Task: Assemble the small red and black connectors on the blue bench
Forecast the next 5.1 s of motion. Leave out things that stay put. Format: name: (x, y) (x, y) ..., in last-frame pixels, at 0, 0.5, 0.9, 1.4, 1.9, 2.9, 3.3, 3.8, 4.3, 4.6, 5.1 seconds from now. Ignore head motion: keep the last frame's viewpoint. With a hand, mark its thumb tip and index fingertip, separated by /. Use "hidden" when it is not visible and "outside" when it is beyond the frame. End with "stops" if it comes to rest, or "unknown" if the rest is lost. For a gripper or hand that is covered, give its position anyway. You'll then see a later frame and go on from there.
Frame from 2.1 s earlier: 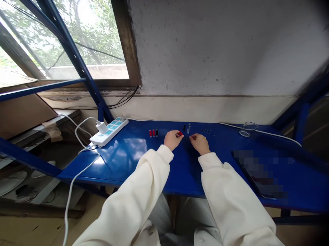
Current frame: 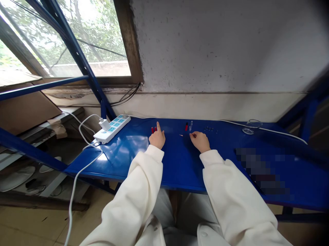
black connector: (162, 130) (164, 131) (179, 133) (178, 132) (178, 132) (175, 130) (171, 130) (172, 131) (174, 131) (178, 133) (186, 128)
small red-handled screwdriver: (194, 135) (194, 135) (185, 134) (186, 134) (186, 132) (184, 134) (185, 136) (196, 134) (193, 133) stops
left hand: (163, 131)/(157, 123) (163, 129)/(165, 129) (177, 129)/(178, 128) (177, 131)/(178, 130) (176, 130)/(177, 130) (178, 131)/(177, 131) (174, 129)/(173, 130) (177, 131)/(175, 132) (178, 132)/(177, 133) (182, 134)/(182, 134) (188, 130)/(186, 131)
right hand: (191, 134)/(191, 137) (191, 134)/(191, 137) (187, 130)/(185, 134) (186, 131)/(186, 136) (185, 132)/(184, 132) (183, 135)/(180, 132) (185, 136)/(184, 136) (194, 134)/(194, 134) (190, 132)/(191, 132) stops

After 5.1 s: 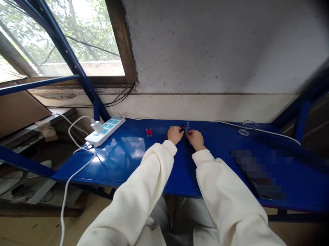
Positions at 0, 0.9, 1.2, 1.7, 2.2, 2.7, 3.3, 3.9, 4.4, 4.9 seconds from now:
red connector: (151, 132) (151, 132) (151, 132) (157, 133) (164, 135) (173, 134) (171, 134) (169, 134) stops
small red-handled screwdriver: (189, 134) (188, 134) (190, 134) (183, 138) (181, 140) (179, 138) (179, 137) (178, 138) (178, 139) (188, 137)
left hand: (184, 131)/(183, 133) (183, 134)/(180, 133) (175, 134)/(172, 127) (157, 134)/(149, 124) (160, 132)/(163, 132) (171, 133)/(172, 133) (170, 133)/(171, 133) stops
right hand: (187, 134)/(187, 134) (186, 134)/(187, 134) (187, 134)/(190, 134) (179, 136)/(184, 143) (177, 138)/(181, 145) (178, 135)/(177, 140) (178, 135)/(176, 138) (176, 138)/(173, 137) (175, 139)/(172, 137) (186, 137)/(186, 136)

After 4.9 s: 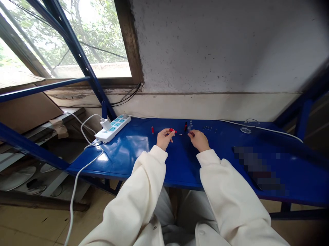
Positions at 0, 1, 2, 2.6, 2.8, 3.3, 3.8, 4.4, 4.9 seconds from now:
red connector: (172, 130) (184, 131) stops
red connector: (153, 130) (153, 130) (153, 130) (153, 130) (153, 130) (152, 129) (154, 128) (180, 130) (180, 130)
left hand: (175, 131)/(174, 131) (187, 134)/(185, 134) (181, 131)/(178, 125) (148, 132)/(139, 129) (150, 131)/(141, 128) (153, 130)/(144, 127) (157, 127)/(152, 126) (181, 129)/(180, 129) (181, 130)/(182, 130)
right hand: (190, 134)/(189, 134) (190, 134)/(191, 135) (190, 134)/(192, 134) (188, 130)/(190, 138) (187, 130)/(189, 139) (188, 131)/(191, 140) (187, 132)/(191, 141) (186, 131)/(184, 137) (187, 131)/(184, 135)

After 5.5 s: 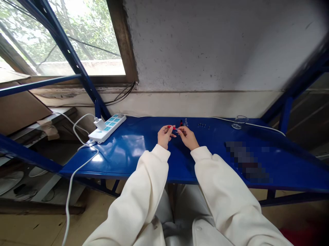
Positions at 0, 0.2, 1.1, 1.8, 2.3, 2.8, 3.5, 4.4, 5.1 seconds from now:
red connector: (171, 127) (168, 126) (182, 131) (182, 130) (182, 131) (181, 128) (185, 130) (180, 128) (150, 128)
small red-handled screwdriver: (181, 131) (180, 132) (188, 133) (189, 133) (189, 133) (187, 134) (188, 132) (185, 133) (183, 133)
left hand: (173, 126)/(172, 127) (171, 126)/(170, 126) (185, 133)/(183, 133) (182, 133)/(184, 128) (182, 131)/(182, 131) (180, 129)/(180, 128) (183, 129)/(186, 126) (181, 132)/(180, 132) (152, 131)/(150, 133)
right hand: (179, 131)/(177, 130) (179, 133)/(178, 132) (187, 134)/(188, 134) (187, 134)/(188, 134) (187, 134)/(188, 135) (185, 136)/(186, 136) (183, 131)/(184, 133) (181, 132)/(182, 134) (180, 132)/(179, 133)

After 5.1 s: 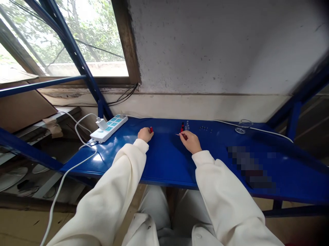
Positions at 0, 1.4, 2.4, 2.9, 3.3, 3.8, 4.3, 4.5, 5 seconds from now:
red connector: hidden hidden (181, 132) (180, 131) (179, 131) (183, 134) (182, 134) (174, 133) (156, 129)
left hand: (153, 133)/(151, 134) (181, 134)/(183, 127) (179, 133)/(179, 132) (177, 132)/(176, 131) (176, 131)/(177, 130) (181, 134)/(183, 131) (180, 134)/(181, 134) (179, 132)/(179, 132) (157, 126)/(157, 126)
right hand: (181, 134)/(180, 136) (187, 135)/(189, 134) (187, 134)/(187, 134) (184, 137)/(184, 138) (184, 138)/(184, 139) (183, 134)/(183, 136) (183, 136)/(183, 137) (181, 136)/(181, 137) (179, 135)/(180, 138)

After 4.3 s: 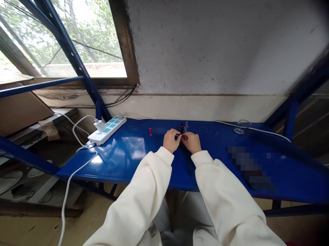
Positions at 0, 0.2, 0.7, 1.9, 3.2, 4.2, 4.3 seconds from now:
red connector: (181, 135) (174, 134) (155, 130) (154, 132) hidden (154, 132) (154, 132)
left hand: (180, 135)/(180, 135) (178, 133)/(178, 133) (156, 128)/(156, 127) (153, 129)/(153, 129) (162, 125)/(162, 121) (180, 131)/(180, 131) (178, 131)/(178, 130)
right hand: (183, 137)/(183, 138) (180, 137)/(181, 138) (179, 136)/(180, 139) (179, 136)/(179, 140) (183, 137)/(183, 139) (186, 133)/(187, 133) (186, 133)/(187, 133)

